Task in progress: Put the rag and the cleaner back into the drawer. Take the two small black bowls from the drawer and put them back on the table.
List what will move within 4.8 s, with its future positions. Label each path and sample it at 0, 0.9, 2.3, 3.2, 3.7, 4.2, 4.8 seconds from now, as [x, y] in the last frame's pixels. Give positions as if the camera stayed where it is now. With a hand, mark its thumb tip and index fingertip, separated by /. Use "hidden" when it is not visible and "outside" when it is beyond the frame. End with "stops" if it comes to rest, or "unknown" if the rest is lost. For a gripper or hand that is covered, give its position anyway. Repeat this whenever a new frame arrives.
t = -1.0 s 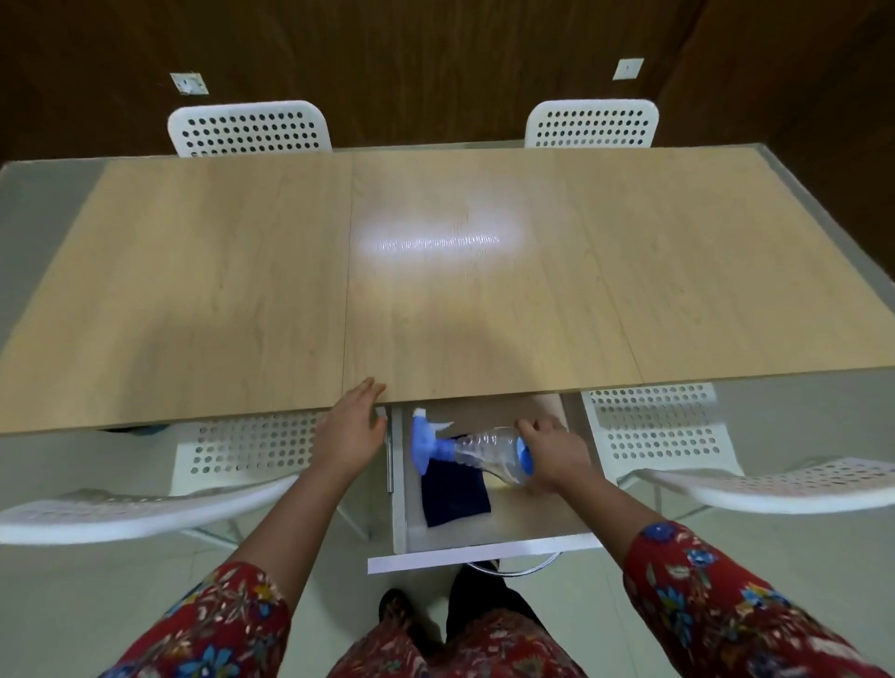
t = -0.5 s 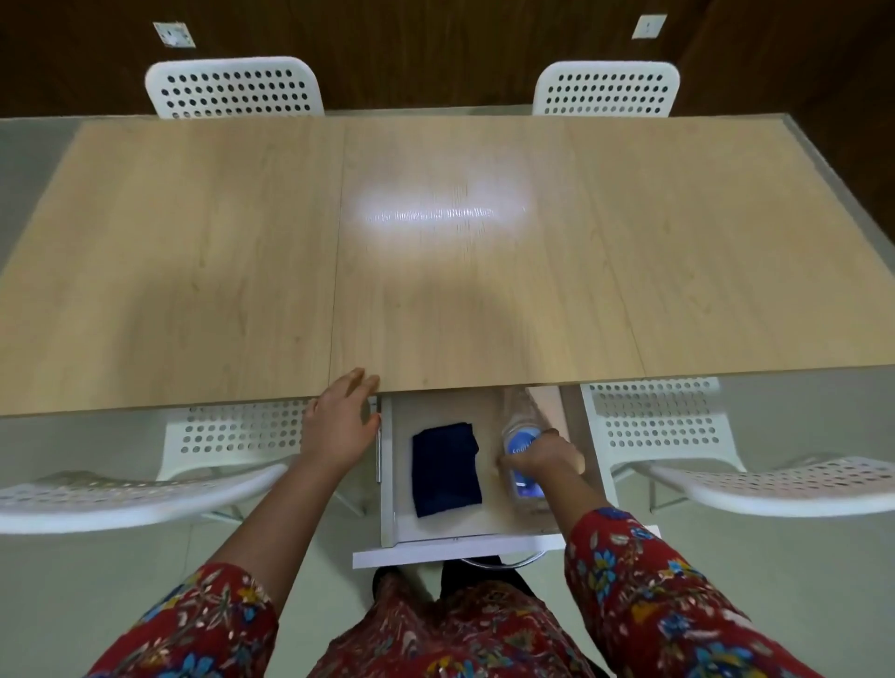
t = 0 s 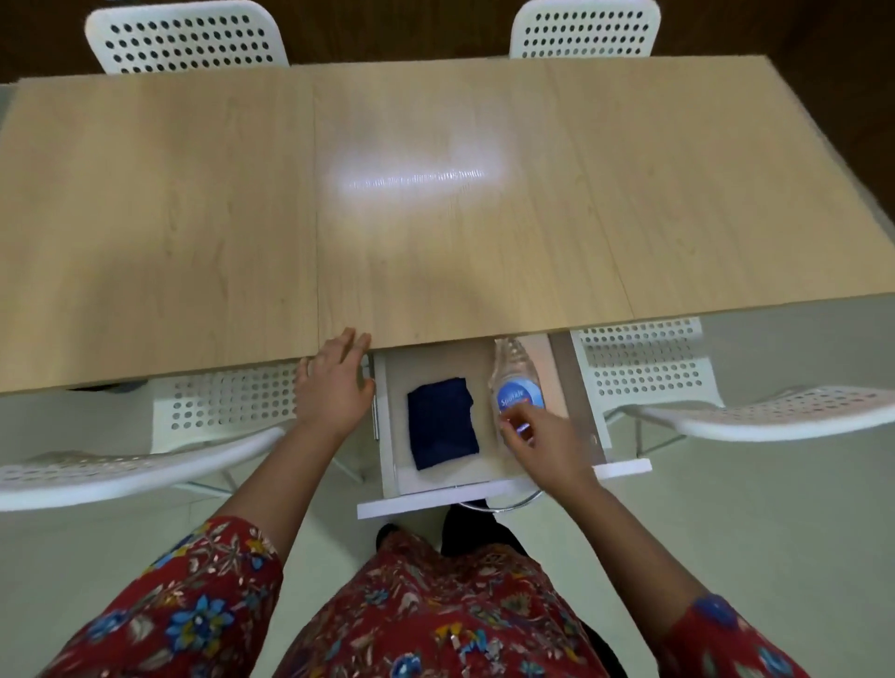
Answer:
clear spray bottle with blue nozzle: [516, 383] [500, 350] hidden hidden hidden hidden hidden
white drawer with beige interior: [492, 472] [477, 372] [474, 351] stops
black square bowl with straight sides: hidden hidden [461, 395] [464, 409] [461, 340] [441, 278] [443, 279]
left hand: [371, 376]/[361, 331] [373, 365]/[361, 330] [372, 394]/[360, 338] [381, 393]/[359, 337] [370, 394]/[358, 334] [370, 391]/[360, 332] [378, 392]/[361, 336]
right hand: [501, 424]/[503, 422] [501, 397]/[490, 402] [457, 464]/[464, 465] [492, 427]/[490, 438] [508, 356]/[498, 370] [475, 289]/[473, 311] [478, 488]/[477, 486]

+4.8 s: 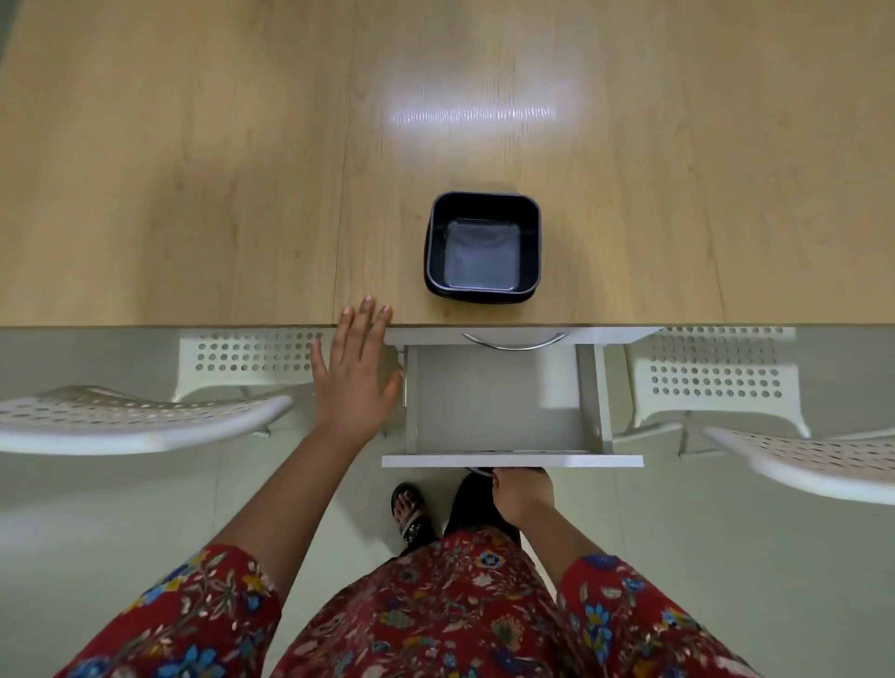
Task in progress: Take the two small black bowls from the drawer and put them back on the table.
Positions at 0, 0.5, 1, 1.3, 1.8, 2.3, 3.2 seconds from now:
white drawer with grey interior: [506, 422] [507, 372] [510, 353] [510, 353] [510, 353] hidden hidden
black square bowl with straight sides: [484, 246] [484, 246] [484, 246] [483, 249] [499, 219] [598, 83] [575, 87]
black square bowl with flared sides: hidden hidden hidden hidden [478, 281] [431, 121] [421, 102]
left hand: [395, 371]/[381, 306] [398, 364]/[379, 310] [397, 356]/[384, 310] [398, 310]/[388, 297] [437, 266]/[431, 249] [390, 145]/[392, 137] [364, 97]/[342, 98]
right hand: [497, 479]/[497, 475] [492, 395]/[495, 390] [486, 386]/[491, 393] [513, 259]/[536, 253] [551, 234]/[543, 211] [643, 107]/[636, 90] [631, 52]/[636, 68]

